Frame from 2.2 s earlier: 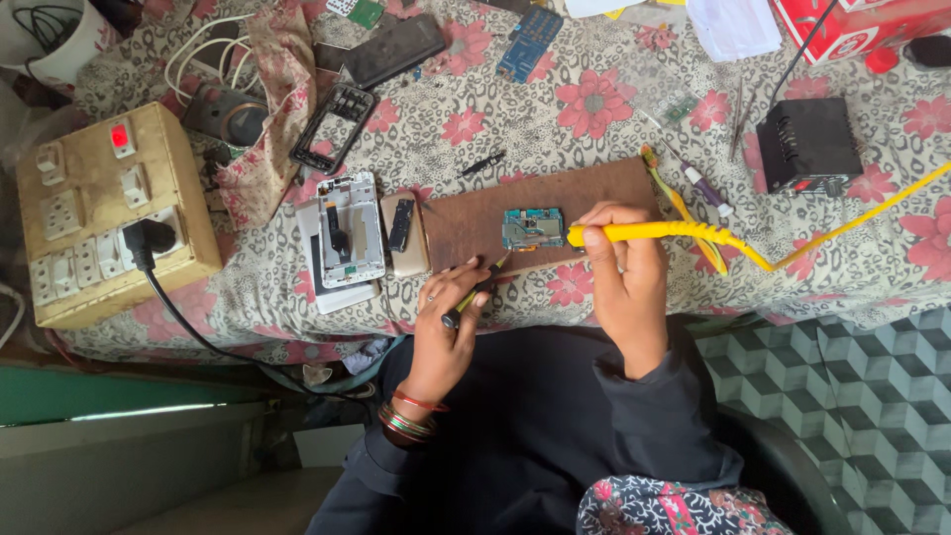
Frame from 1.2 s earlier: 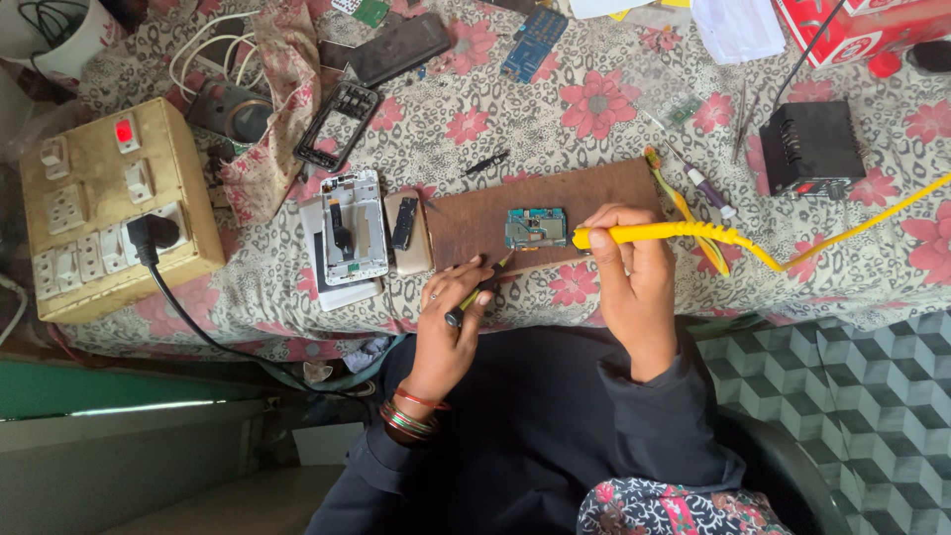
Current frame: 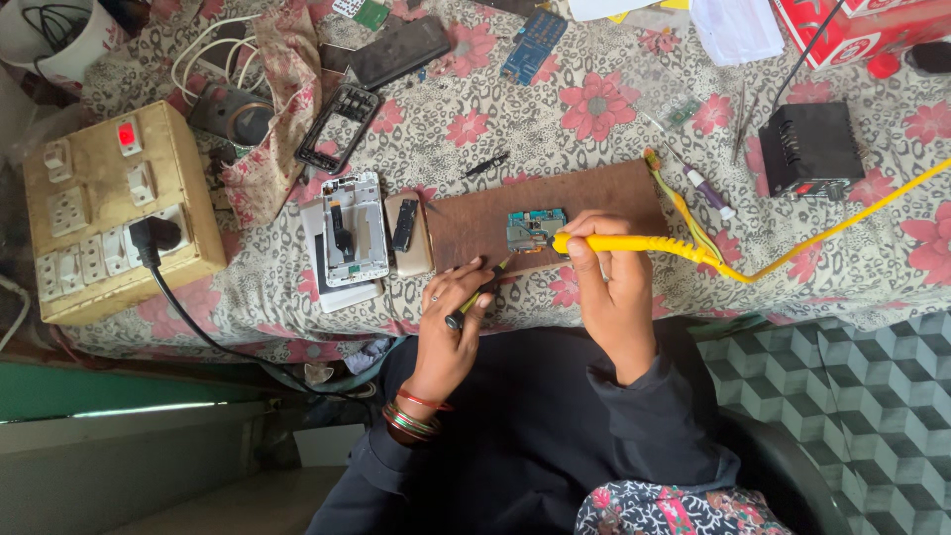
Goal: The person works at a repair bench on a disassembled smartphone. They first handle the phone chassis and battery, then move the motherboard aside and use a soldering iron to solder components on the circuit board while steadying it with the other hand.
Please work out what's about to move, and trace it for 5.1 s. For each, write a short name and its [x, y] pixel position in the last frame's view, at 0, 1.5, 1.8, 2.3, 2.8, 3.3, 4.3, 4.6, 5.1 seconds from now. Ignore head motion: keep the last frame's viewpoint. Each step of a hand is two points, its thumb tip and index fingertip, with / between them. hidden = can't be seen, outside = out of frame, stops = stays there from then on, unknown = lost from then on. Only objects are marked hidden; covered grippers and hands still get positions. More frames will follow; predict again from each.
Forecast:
yellow soldering iron: [617, 242] [642, 236] [655, 231] [654, 232] [684, 236] [649, 251] [634, 247] [656, 241] [656, 238]
right hand: [575, 243]/[578, 233] [604, 236]/[607, 225] [618, 231]/[624, 223] [616, 232]/[621, 224] [652, 231]/[657, 221] [610, 247]/[614, 237] [593, 242]/[596, 233] [624, 232]/[628, 223] [622, 230]/[627, 223]

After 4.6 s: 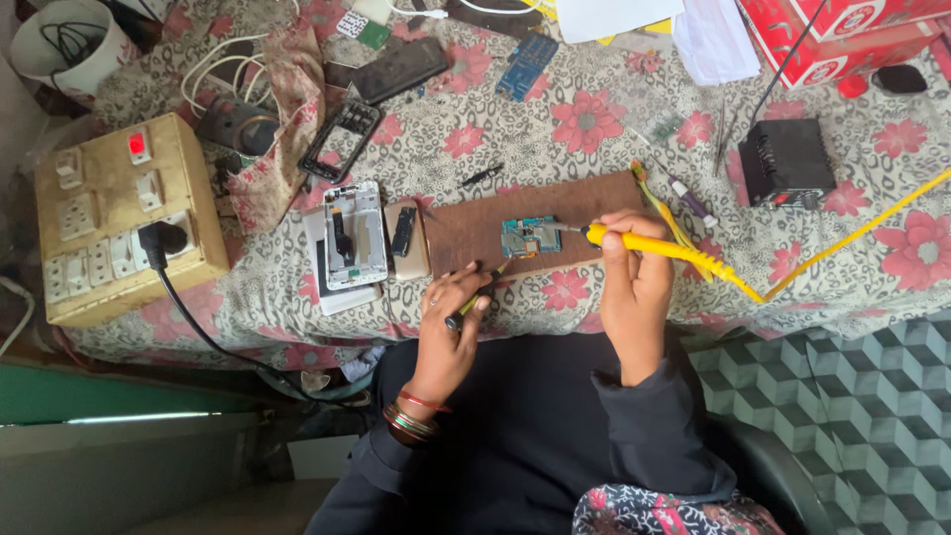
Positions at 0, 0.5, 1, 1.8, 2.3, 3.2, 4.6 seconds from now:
yellow soldering iron: [640, 244] [640, 241] [642, 240] [627, 246] [622, 248] [626, 246] [614, 251]
right hand: [610, 236]/[614, 227] [608, 234]/[613, 228] [611, 232]/[615, 226] [599, 238]/[603, 231] [592, 241]/[597, 234] [597, 239]/[600, 232] [582, 246]/[585, 237]

